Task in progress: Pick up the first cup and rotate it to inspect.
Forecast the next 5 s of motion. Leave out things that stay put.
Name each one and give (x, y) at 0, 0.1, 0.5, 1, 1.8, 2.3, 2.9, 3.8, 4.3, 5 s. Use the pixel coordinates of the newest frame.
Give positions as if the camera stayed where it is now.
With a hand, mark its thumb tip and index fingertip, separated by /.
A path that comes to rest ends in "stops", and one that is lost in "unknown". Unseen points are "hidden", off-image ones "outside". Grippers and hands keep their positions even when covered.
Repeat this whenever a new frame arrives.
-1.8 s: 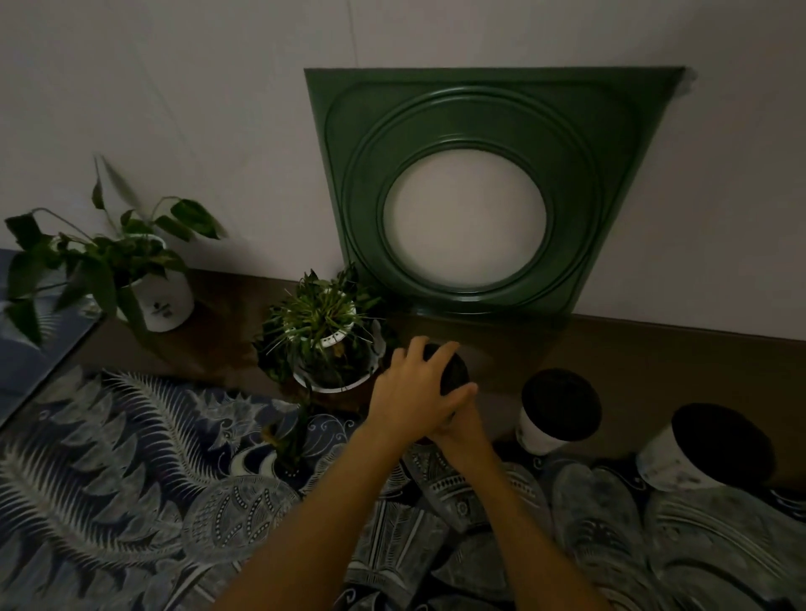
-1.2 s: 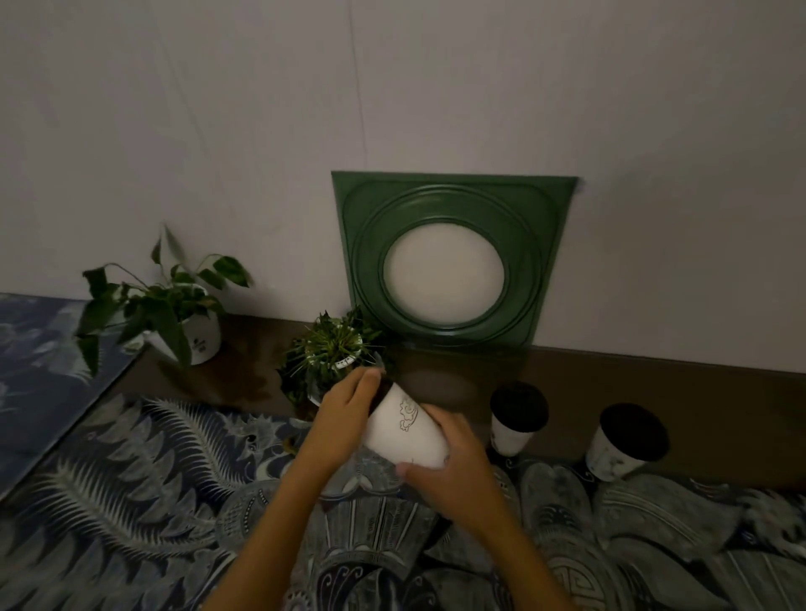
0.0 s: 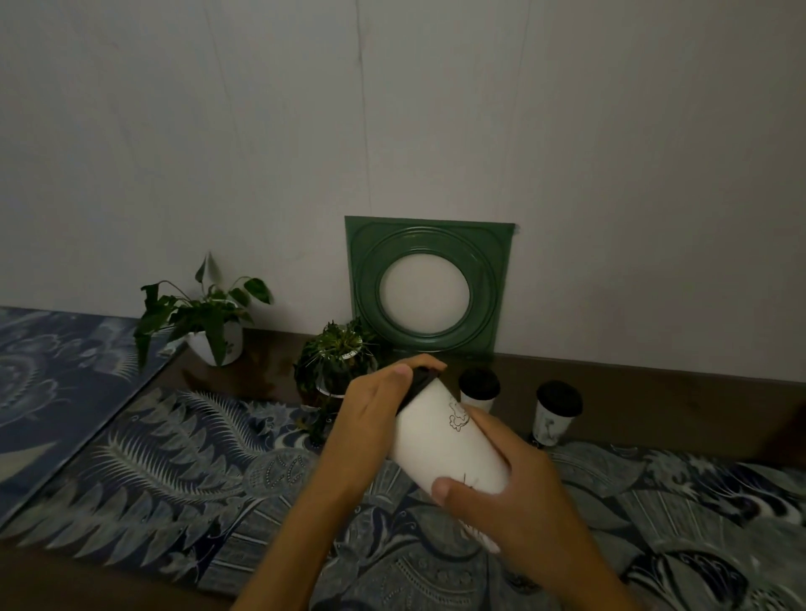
white paper cup with black lid: (448, 447) (453, 450) (442, 431) (450, 453) (455, 456) (451, 448) (448, 444) (447, 457) (446, 444) (455, 440)
left hand: (403, 365)/(449, 366) (407, 359)/(452, 360) (405, 343)/(433, 336) (402, 344)/(438, 337) (403, 338)/(444, 327) (397, 332)/(441, 318) (406, 338)/(444, 330) (397, 342)/(442, 334) (406, 329)/(440, 341) (408, 326)/(443, 338)
right hand: (435, 490)/(447, 403) (443, 486)/(447, 407) (423, 487)/(453, 374) (468, 480)/(442, 424) (468, 486)/(460, 406) (461, 493)/(458, 402) (419, 516)/(478, 384) (440, 527)/(462, 400) (419, 527)/(473, 383) (442, 507)/(474, 385)

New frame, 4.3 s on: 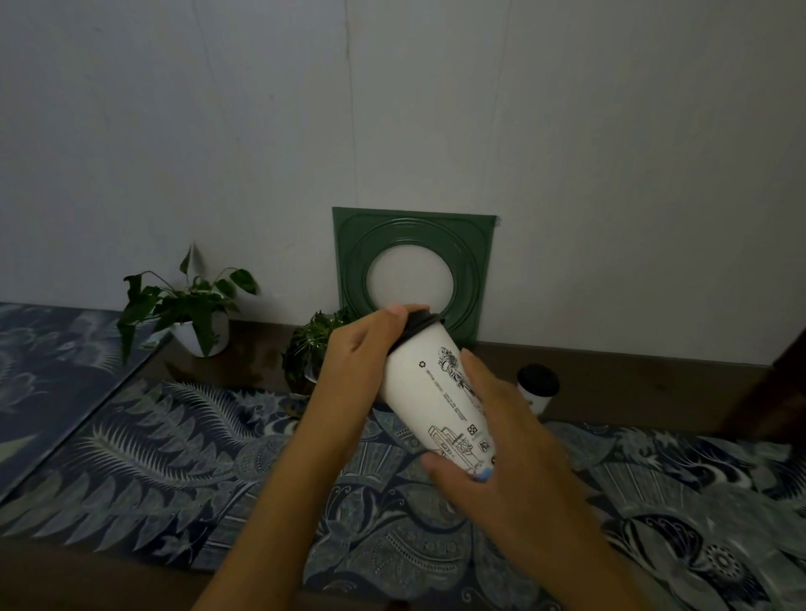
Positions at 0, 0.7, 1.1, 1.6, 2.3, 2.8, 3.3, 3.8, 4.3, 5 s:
white paper cup with black lid: (440, 397) (447, 394) (447, 406) (444, 398) (442, 394) (444, 407) (447, 409) (472, 366) (481, 366) (482, 348)
left hand: (401, 301)/(433, 311) (403, 298)/(436, 308) (397, 305)/(433, 299) (405, 304)/(441, 310) (394, 303)/(432, 308) (398, 298)/(433, 305) (402, 309)/(436, 304) (381, 312)/(413, 300) (455, 376)/(509, 399) (402, 349)/(451, 339)
right hand: (417, 468)/(463, 345) (437, 450)/(463, 350) (458, 449)/(458, 365) (423, 475)/(466, 353) (423, 462)/(457, 353) (462, 427)/(458, 366) (453, 451)/(463, 356) (516, 367)/(552, 311) (487, 315)/(494, 264) (493, 297)/(518, 266)

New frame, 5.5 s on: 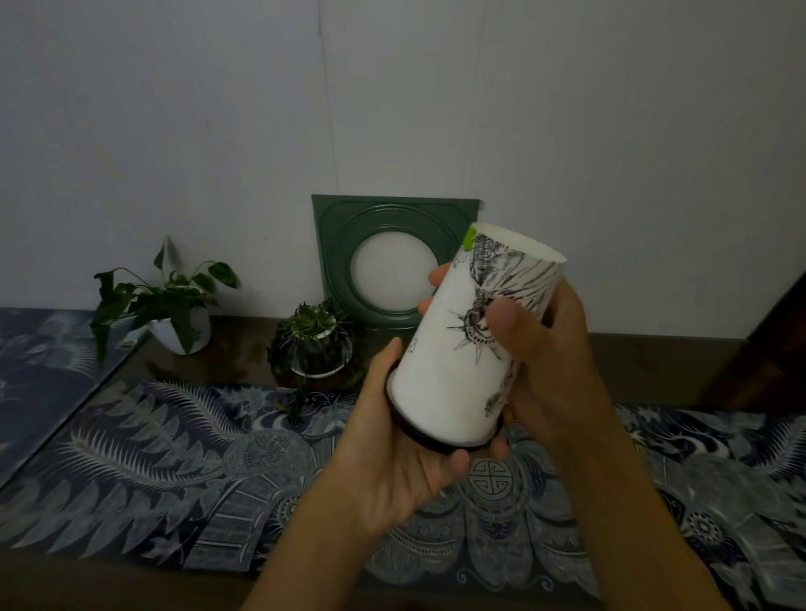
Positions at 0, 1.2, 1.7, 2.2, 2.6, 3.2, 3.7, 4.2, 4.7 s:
white paper cup with black lid: (471, 340) (492, 328) (486, 354) (492, 347) (485, 350) (474, 350) (474, 339) (471, 354) (481, 356)
left hand: (407, 336)/(497, 367) (398, 336)/(422, 318) (397, 335)/(485, 361) (394, 341)/(423, 335) (387, 343)/(479, 361) (377, 347)/(451, 354) (365, 358)/(403, 328) (377, 343)/(464, 364) (366, 357)/(436, 347)
right hand: (488, 296)/(468, 257) (509, 294)/(507, 258) (521, 318)/(491, 264) (529, 311)/(499, 269) (502, 322)/(483, 268) (477, 332)/(477, 272) (479, 320)/(506, 265) (483, 339)/(474, 274) (490, 335)/(492, 268)

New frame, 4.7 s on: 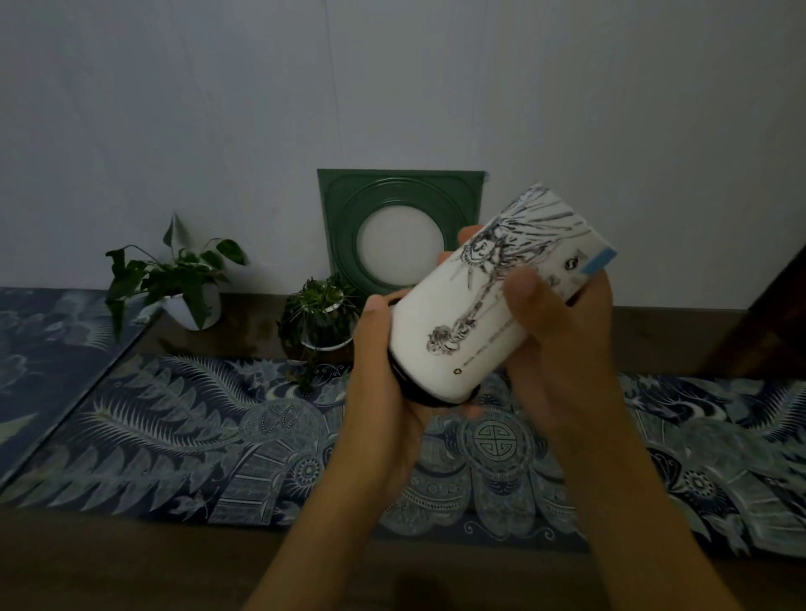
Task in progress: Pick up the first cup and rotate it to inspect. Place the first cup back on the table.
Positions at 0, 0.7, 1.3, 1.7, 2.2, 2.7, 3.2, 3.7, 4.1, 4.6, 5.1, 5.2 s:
white paper cup with black lid: (494, 296) (513, 309) (515, 314) (520, 314) (524, 307) (477, 320) (444, 306) (421, 308) (397, 388) (377, 499) (378, 539) (377, 540)
left hand: (387, 299)/(449, 296) (403, 304)/(441, 296) (413, 304)/(493, 318) (408, 303)/(482, 314) (425, 300)/(458, 303) (405, 312)/(485, 331) (392, 316)/(430, 314) (363, 322)/(396, 308) (367, 386)/(383, 371) (352, 498)/(358, 496) (357, 534)/(366, 535) (356, 535)/(365, 534)
right hand: (505, 260)/(503, 218) (523, 273)/(530, 230) (530, 281)/(506, 237) (534, 288)/(520, 235) (539, 272)/(525, 230) (487, 302)/(504, 253) (450, 309)/(487, 245) (423, 357)/(447, 289) (430, 377)/(420, 358) (402, 479)/(392, 483) (402, 518)/(393, 525) (402, 520)/(392, 528)

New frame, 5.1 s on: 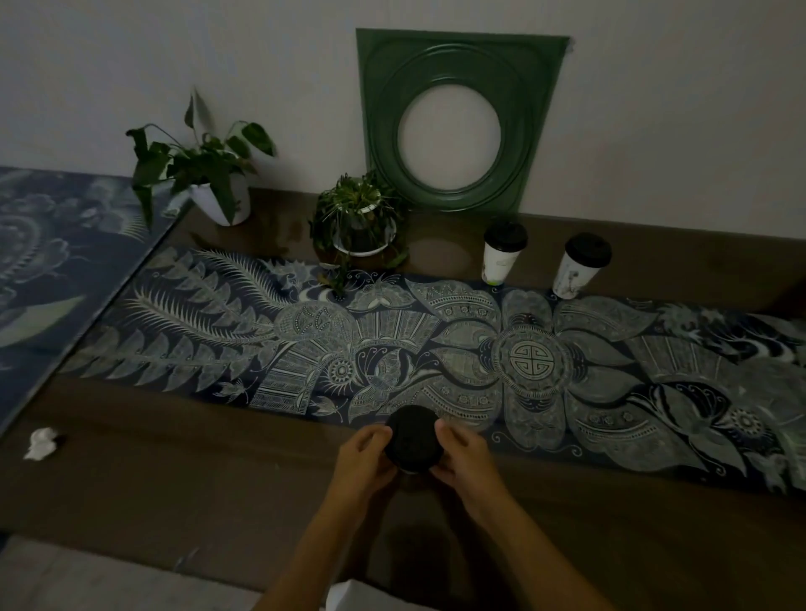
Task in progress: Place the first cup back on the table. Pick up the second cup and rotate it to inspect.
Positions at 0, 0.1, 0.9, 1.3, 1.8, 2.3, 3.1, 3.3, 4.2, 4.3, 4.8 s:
white paper cup with black lid: (502, 253) (502, 253) (502, 253) (502, 253) (502, 253) (502, 253) (509, 247) (504, 248) (519, 236) (529, 236) (564, 260)
left hand: (390, 433)/(398, 435) (388, 434)/(397, 434) (408, 360)/(385, 322) (453, 227)/(418, 148) (503, 156)/(477, 76) (508, 218)/(492, 179) (522, 242)/(513, 220) (518, 240)/(509, 218) (496, 187)/(521, 181) (507, 182)/(536, 179) (537, 192)/(574, 187)
right hand: (436, 424)/(425, 429) (435, 426)/(425, 432) (453, 356)/(480, 320) (503, 230)/(573, 158) (538, 172)/(613, 101) (504, 253)/(551, 217) (486, 269)/(502, 245) (489, 262)/(496, 251) (509, 261)/(533, 209) (514, 268)/(545, 200) (546, 306)/(573, 215)

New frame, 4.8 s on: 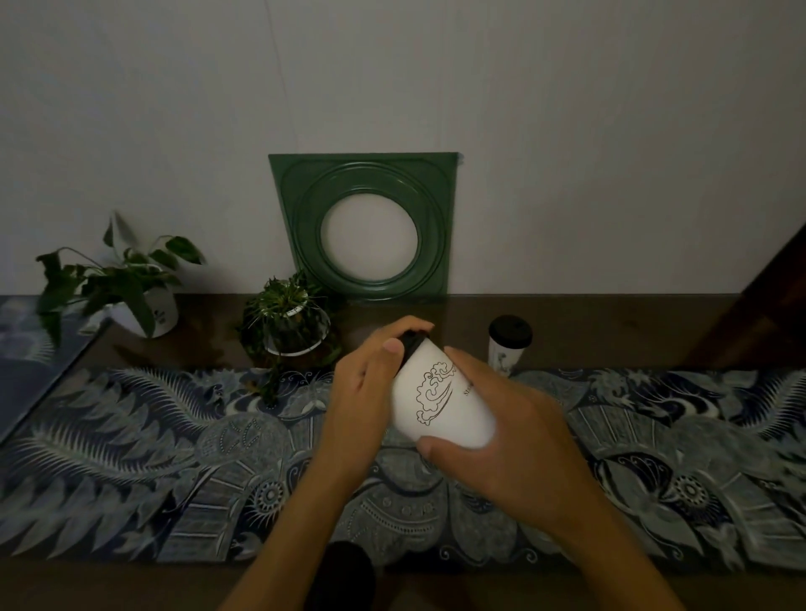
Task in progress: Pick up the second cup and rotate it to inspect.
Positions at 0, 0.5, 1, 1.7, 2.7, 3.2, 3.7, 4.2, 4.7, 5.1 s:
white paper cup with black lid: (440, 394) (432, 395) (447, 424) (436, 420) (439, 435) (429, 424) (426, 415) (430, 422) (426, 399) (442, 416)
left hand: (396, 336)/(435, 324) (397, 318)/(426, 314) (394, 308)/(433, 303) (372, 298)/(422, 295) (380, 292)/(426, 302) (379, 294)/(422, 308) (360, 291)/(407, 302) (354, 286)/(408, 293) (372, 283)/(396, 326) (363, 301)/(416, 299)
right hand: (420, 453)/(446, 343) (408, 458)/(440, 341) (450, 422)/(435, 376) (443, 425)/(427, 373) (449, 440)/(424, 398) (408, 480)/(444, 351) (403, 477)/(444, 344) (441, 467)/(434, 357) (396, 476)/(442, 332) (473, 440)/(423, 360)

